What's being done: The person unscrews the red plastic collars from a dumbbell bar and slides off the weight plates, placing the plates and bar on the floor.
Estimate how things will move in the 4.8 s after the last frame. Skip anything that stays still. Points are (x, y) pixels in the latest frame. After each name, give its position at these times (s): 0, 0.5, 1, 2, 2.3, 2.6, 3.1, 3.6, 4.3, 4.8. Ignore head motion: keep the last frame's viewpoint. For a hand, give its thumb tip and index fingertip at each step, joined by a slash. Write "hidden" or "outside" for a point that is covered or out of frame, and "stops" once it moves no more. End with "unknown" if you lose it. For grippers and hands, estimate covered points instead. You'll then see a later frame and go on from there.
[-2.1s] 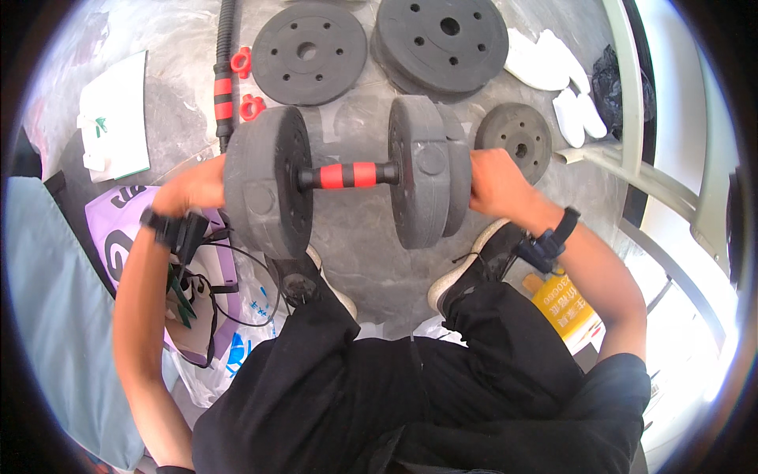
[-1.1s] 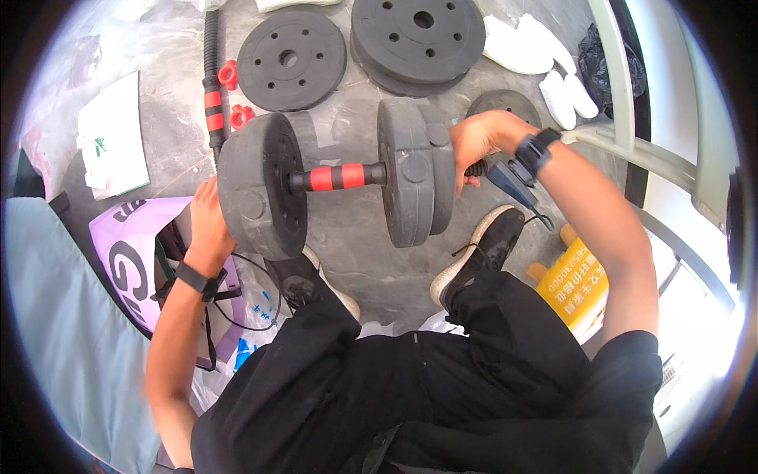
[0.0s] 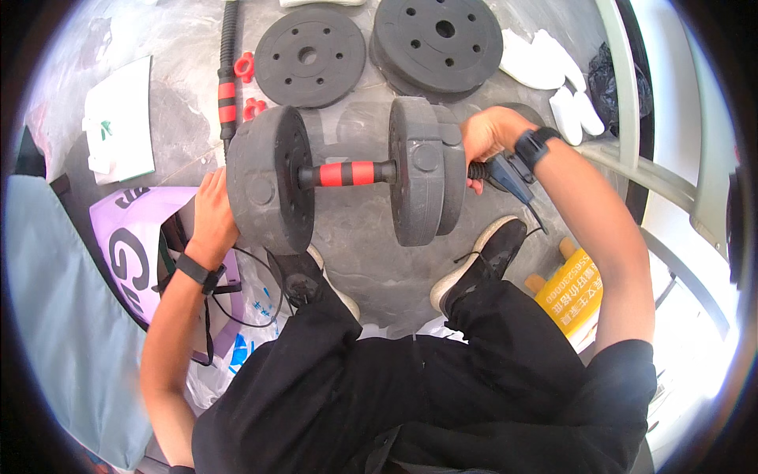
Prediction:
dumbbell with black weight plates and red-striped handle: (347, 174) (348, 190) (341, 181) (343, 188) (344, 191) (350, 184) (344, 182) (350, 179) (348, 175) (344, 180)
left hand: (258, 201)/(256, 174) (254, 216)/(252, 201) (245, 223)/(260, 204) (252, 227)/(255, 220) (257, 214)/(250, 190) (260, 212)/(257, 194) (253, 222)/(265, 202) (258, 211)/(258, 187) (256, 208)/(256, 181) (257, 194)/(254, 186)
right hand: (452, 178)/(453, 181) (459, 205)/(445, 191) (454, 163)/(449, 153) (455, 164)/(451, 150) (457, 204)/(467, 197) (451, 190)/(444, 179) (457, 177)/(449, 166) (460, 185)/(457, 178) (461, 184)/(463, 187) (466, 173)/(456, 161)

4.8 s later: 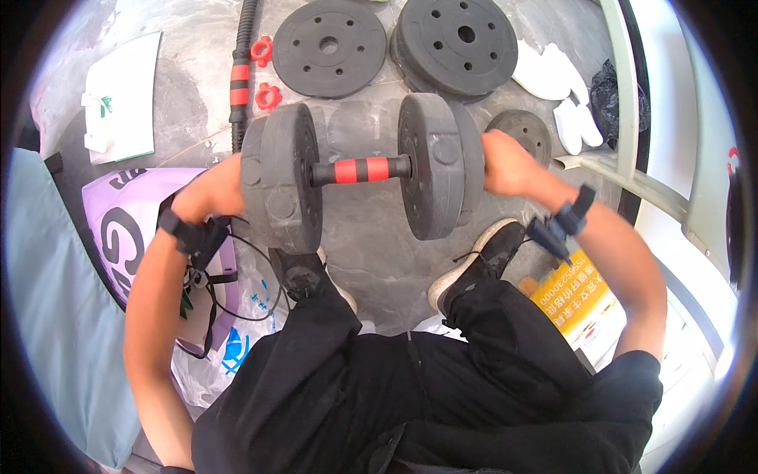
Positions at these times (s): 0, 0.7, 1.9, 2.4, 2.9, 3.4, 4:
dumbbell with black weight plates and red-striped handle: (361, 169) (371, 173) (378, 168) (370, 171) (367, 171) (375, 177) (371, 177)
left hand: (269, 177)/(267, 168) (255, 186)/(258, 167) (276, 180)/(277, 165) (272, 194)/(271, 166) (267, 217)/(270, 213) (268, 201)/(265, 179) (266, 206)/(269, 177)
right hand: (478, 174)/(469, 161) (473, 181)/(477, 192) (476, 171)/(471, 166) (470, 185)/(472, 184) (480, 163)/(466, 141) (478, 185)/(481, 188) (475, 176)/(472, 174)

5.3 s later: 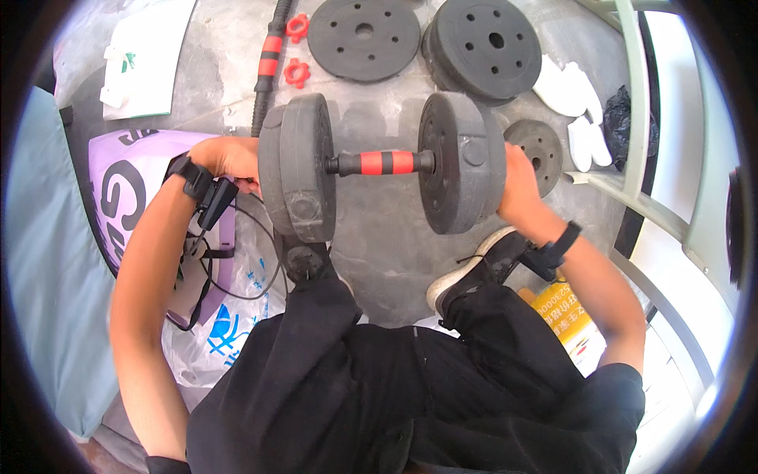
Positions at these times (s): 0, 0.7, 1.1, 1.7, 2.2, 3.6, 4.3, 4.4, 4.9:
dumbbell with black weight plates and red-striped handle: (387, 162) (381, 162) (380, 143) (389, 138) (380, 156) (384, 145) (384, 153) (380, 154) (388, 148)
left hand: (268, 183)/(268, 181) (268, 186)/(276, 179) (269, 135)/(267, 113) (276, 133)/(281, 105) (263, 154)/(277, 140) (276, 140)/(288, 115) (269, 128)/(273, 105) (263, 145)/(275, 126) (260, 139)/(271, 108)
right hand: (489, 175)/(481, 149) (490, 177)/(481, 157) (479, 176)/(483, 184) (492, 178)/(494, 180) (485, 184)/(487, 170) (492, 181)/(485, 153) (487, 205)/(485, 200) (494, 197)/(490, 174) (495, 178)/(492, 186)

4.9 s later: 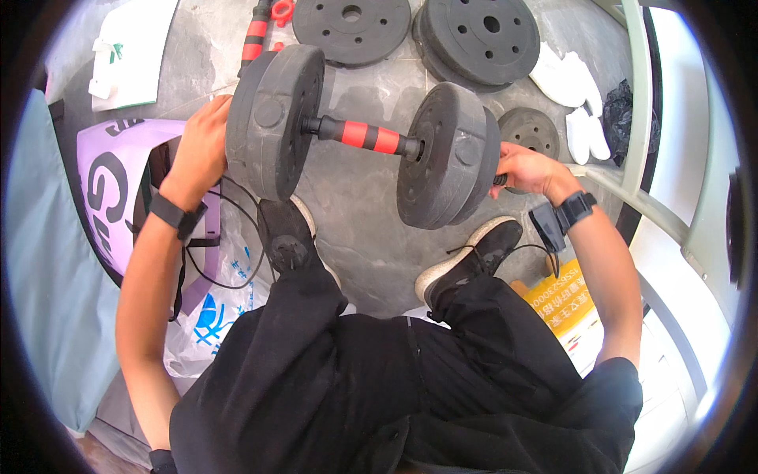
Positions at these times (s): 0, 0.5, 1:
left hand: (240, 131)/(250, 99) (233, 136)/(242, 104) (244, 150)/(239, 109)
right hand: (483, 168)/(480, 176) (487, 159)/(491, 135) (497, 127)/(495, 149)

